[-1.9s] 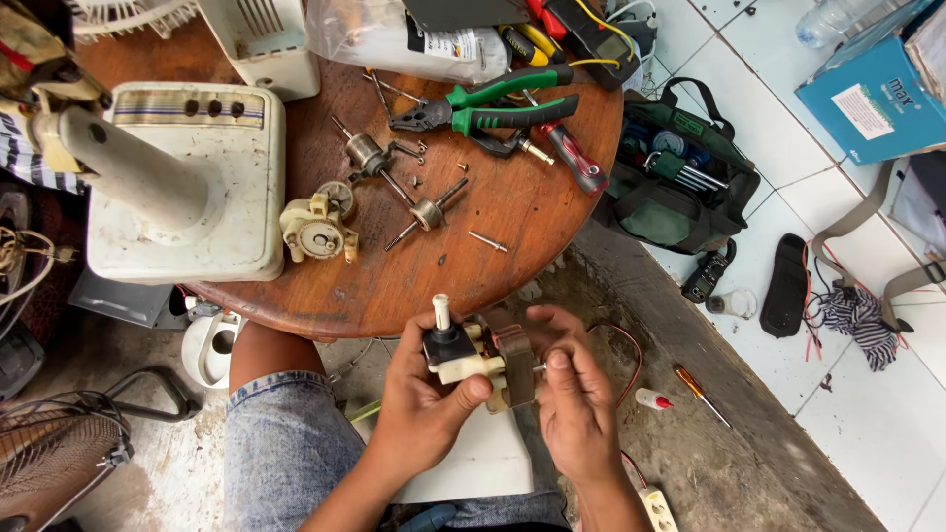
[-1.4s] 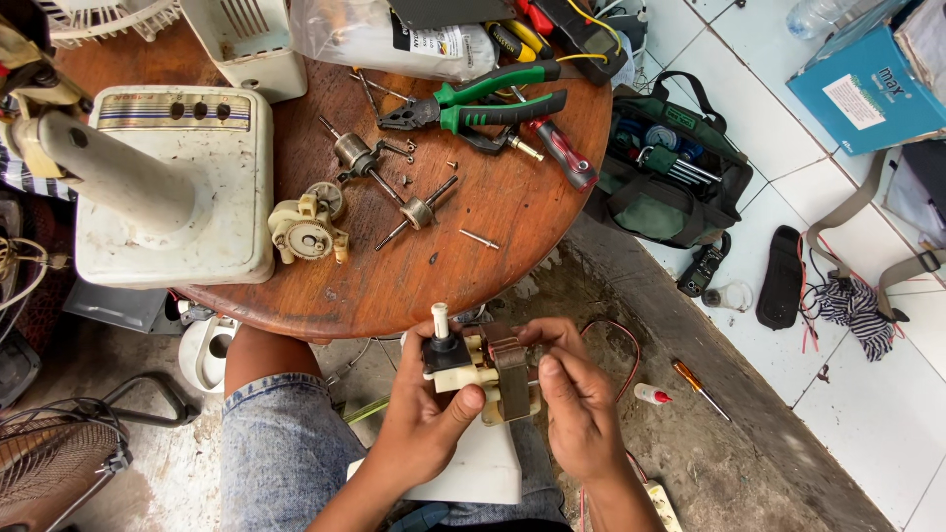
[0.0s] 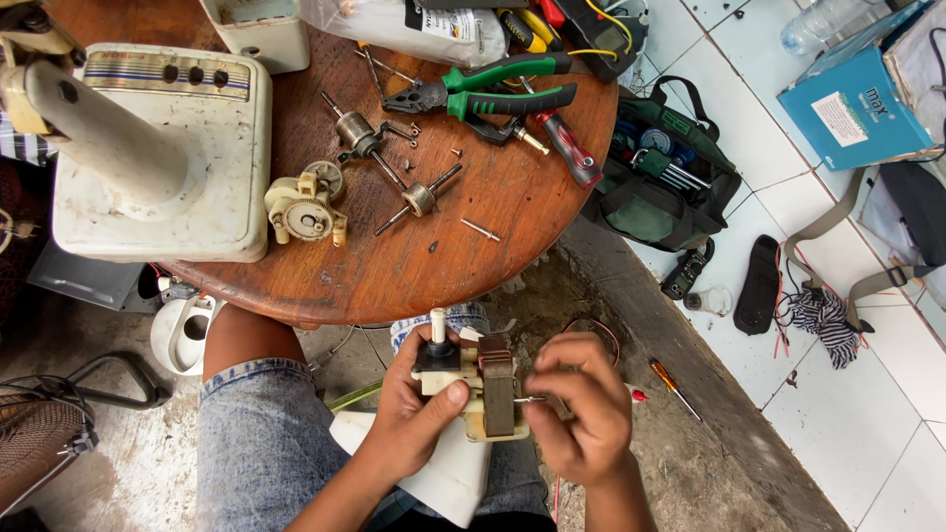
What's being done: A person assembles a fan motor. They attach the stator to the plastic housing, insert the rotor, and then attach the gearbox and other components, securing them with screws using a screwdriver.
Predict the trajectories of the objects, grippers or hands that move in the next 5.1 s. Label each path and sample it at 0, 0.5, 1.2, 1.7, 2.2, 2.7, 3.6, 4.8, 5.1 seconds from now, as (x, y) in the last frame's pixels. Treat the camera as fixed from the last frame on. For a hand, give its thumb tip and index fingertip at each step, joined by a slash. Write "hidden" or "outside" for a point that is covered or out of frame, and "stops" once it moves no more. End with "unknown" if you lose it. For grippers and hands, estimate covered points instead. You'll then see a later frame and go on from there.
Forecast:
motor stator assembly with yellow coil: (482, 384) (477, 390) (449, 390) (448, 391) (445, 397) (459, 401) (476, 397) (509, 407) (508, 397)
thin metal pin: (528, 399) (565, 397) (477, 423) (469, 417) (468, 428) (473, 433) (499, 435) (547, 415) (552, 405)
left hand: (463, 385)/(460, 345) (480, 433)/(464, 350) (405, 404)/(458, 339) (400, 384)/(457, 342) (409, 404)/(452, 346) (428, 423)/(463, 351) (467, 427)/(475, 347) (485, 408)/(491, 367) (491, 420)/(482, 373)
right hand: (530, 405)/(533, 388) (598, 397)/(589, 390) (504, 436)/(508, 425) (495, 438)/(496, 431) (493, 447)/(496, 437) (492, 448)/(491, 450) (507, 443)/(506, 439) (557, 417)/(556, 416) (561, 420)/(554, 395)

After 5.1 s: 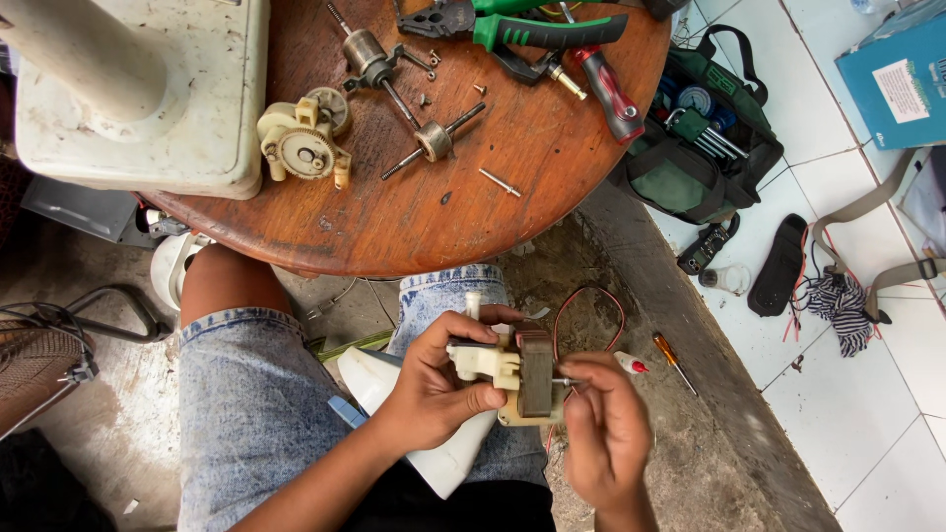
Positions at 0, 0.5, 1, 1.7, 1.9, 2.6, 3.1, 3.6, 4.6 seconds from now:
motor stator assembly with yellow coil: (519, 372) (511, 371) (506, 374) (518, 376) (520, 375) (515, 372) (535, 403) (514, 397) (441, 389)
thin metal pin: (563, 381) (545, 370) (543, 364) (547, 371) (548, 371) hidden hidden hidden hidden
left hand: (499, 396)/(492, 344) (493, 404)/(484, 357) (476, 395)/(472, 349) (497, 403)/(485, 357) (502, 410)/(487, 360) (460, 400)/(470, 346) (461, 455)/(528, 313) (482, 436)/(514, 351) (376, 338)/(451, 329)
right hand: (572, 399)/(566, 371) (520, 411)/(553, 356) (531, 429)/(559, 347) (551, 374)/(542, 368) (558, 373)/(556, 367) (507, 400)/(546, 349) (558, 439)/(555, 364) (532, 428)/(525, 355) (500, 209)/(507, 182)

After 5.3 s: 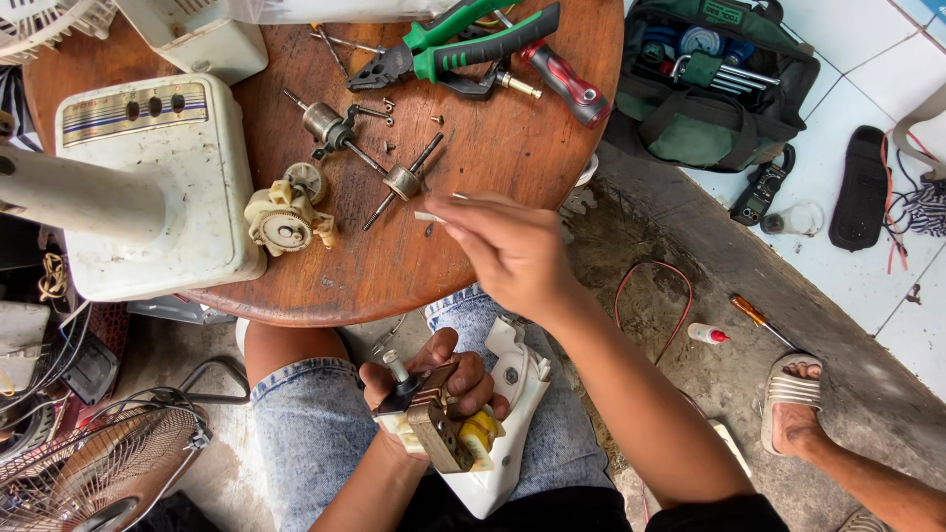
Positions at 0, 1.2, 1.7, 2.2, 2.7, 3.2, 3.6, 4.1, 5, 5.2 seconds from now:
motor stator assembly with yellow coil: (433, 423) (497, 395) (510, 389) (494, 396) (482, 407) (458, 398) (462, 423) (481, 424) (509, 428) (483, 435)
thin metal pin: (429, 217) (542, 381) (537, 382) (513, 399) (490, 424) (546, 324) (494, 165) (501, 172) stops
left hand: (365, 371)/(440, 362) (431, 332)/(479, 335) (452, 330)/(485, 325) (429, 333)/(478, 333) (422, 343)/(475, 339) (389, 344)/(448, 335) (392, 365)/(453, 355) (380, 329)/(487, 313) (474, 420)/(511, 339) (455, 425)/(499, 343)
right hand: (449, 226)/(434, 209) (559, 374)/(572, 366) (548, 374)/(559, 363) (528, 403)/(527, 390) (504, 423)/(517, 414) (578, 318)/(575, 327) (510, 180)/(516, 174) (488, 508)/(460, 389) (518, 462)/(502, 380) (510, 472)/(477, 377)

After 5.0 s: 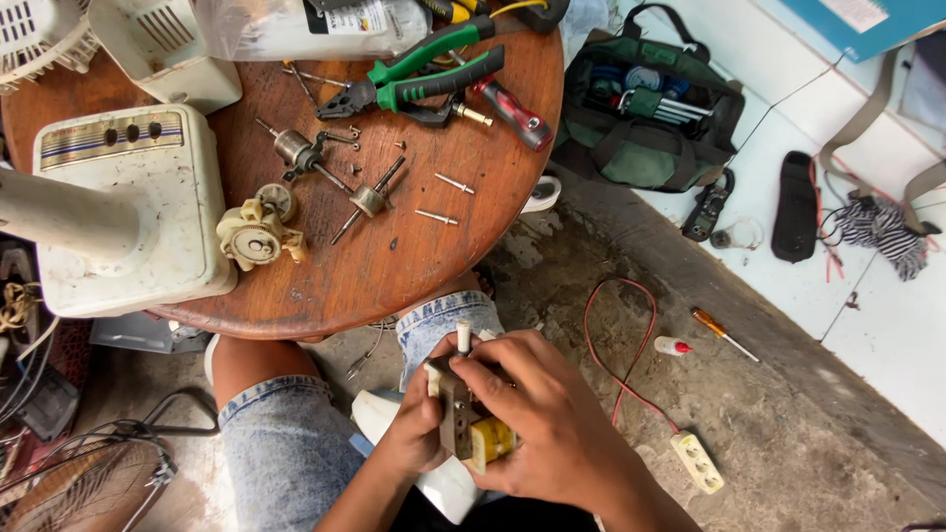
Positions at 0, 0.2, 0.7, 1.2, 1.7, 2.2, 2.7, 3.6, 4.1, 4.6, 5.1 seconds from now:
motor stator assembly with yellow coil: (466, 414) (443, 423) (445, 416) (445, 400) (289, 522) outside (104, 231) (191, 207) outside (278, 401) (216, 514)
white plastic housing with blue-lined handle: (448, 488) (448, 488) (448, 488) (463, 469) (461, 453) (327, 293) (326, 283) (329, 283) (335, 436) outside outside
left hand: (433, 408)/(471, 337) (416, 414)/(461, 341) (393, 414)/(462, 338) (388, 410)/(446, 339) outside/(267, 394) outside (128, 244)/outside (26, 210)/(101, 189) outside (209, 429)/(249, 368) outside/(174, 464)
right hand: (475, 445)/(454, 363) (468, 456)/(431, 362) outside/(435, 367) (475, 442)/(531, 369) (473, 484)/(496, 380) (380, 300)/(357, 215) (389, 282)/(373, 179) (395, 272)/(375, 183) (417, 398)/(361, 290) outside/(439, 416) (463, 482)/(441, 374)

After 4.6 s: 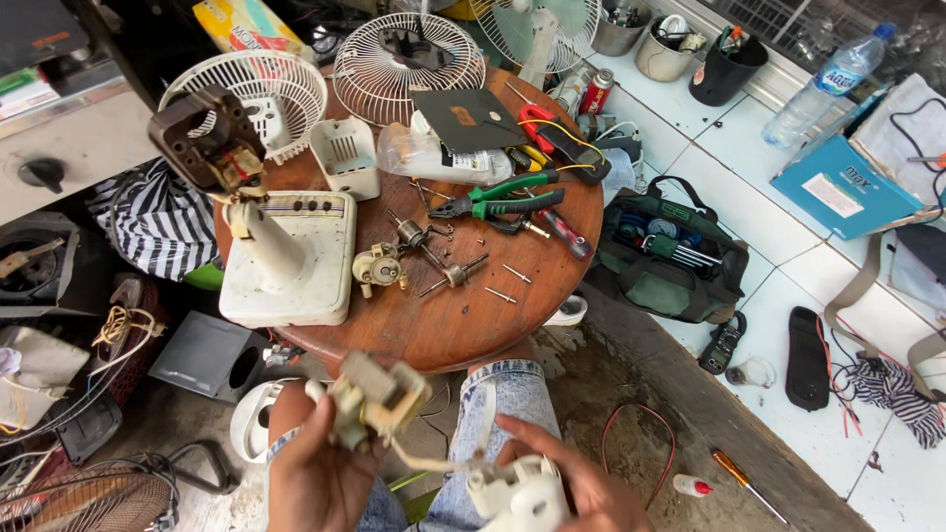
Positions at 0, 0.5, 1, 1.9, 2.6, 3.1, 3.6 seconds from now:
motor stator assembly with yellow coil: (375, 396) (351, 442) (386, 430) (416, 406) (415, 423) (382, 477) (326, 412)
white plastic housing with blue-lined handle: (520, 499) (518, 513) (515, 503) outside outside outside (436, 499)
left hand: (329, 402)/(358, 368) (298, 469)/(328, 403) (344, 452)/(340, 414) (383, 413)/(375, 399) (373, 448)/(361, 405) (322, 518)/(340, 440) (273, 444)/(323, 387)
right hand: (552, 520)/(499, 424) (511, 482)/(496, 404) (519, 498)/(508, 441) (486, 486)/(501, 499) (497, 426)/(500, 454) (528, 447)/(474, 467) (413, 506)/(404, 471)

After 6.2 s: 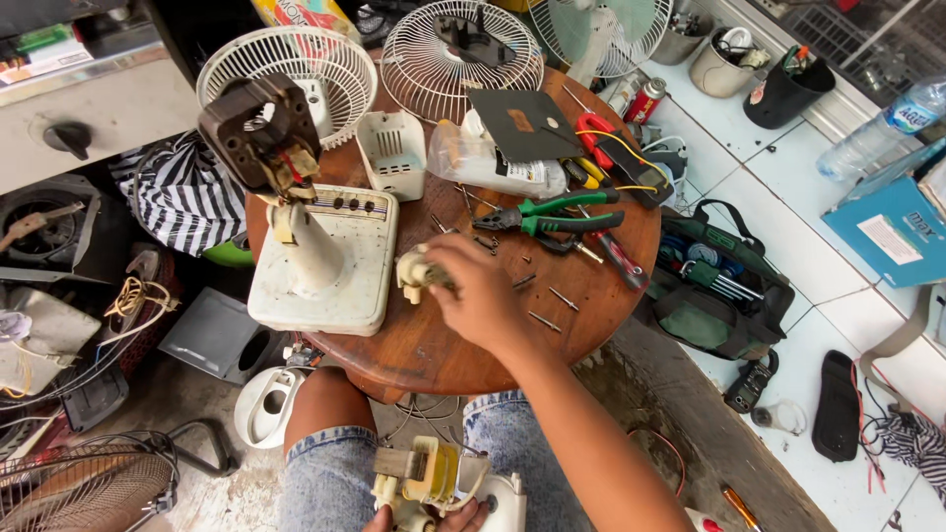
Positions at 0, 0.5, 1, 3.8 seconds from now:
motor stator assembly with yellow coil: hidden hidden (413, 485) outside
cream plastic gearbox: (418, 272) (462, 256) (457, 314) (457, 314)
black bracket with metal shaft: (565, 245) (565, 245) (557, 252) (501, 428)
right hand: (434, 289)/(422, 261) (459, 272)/(454, 238) (571, 270)/(577, 260) (485, 478)/(494, 437)

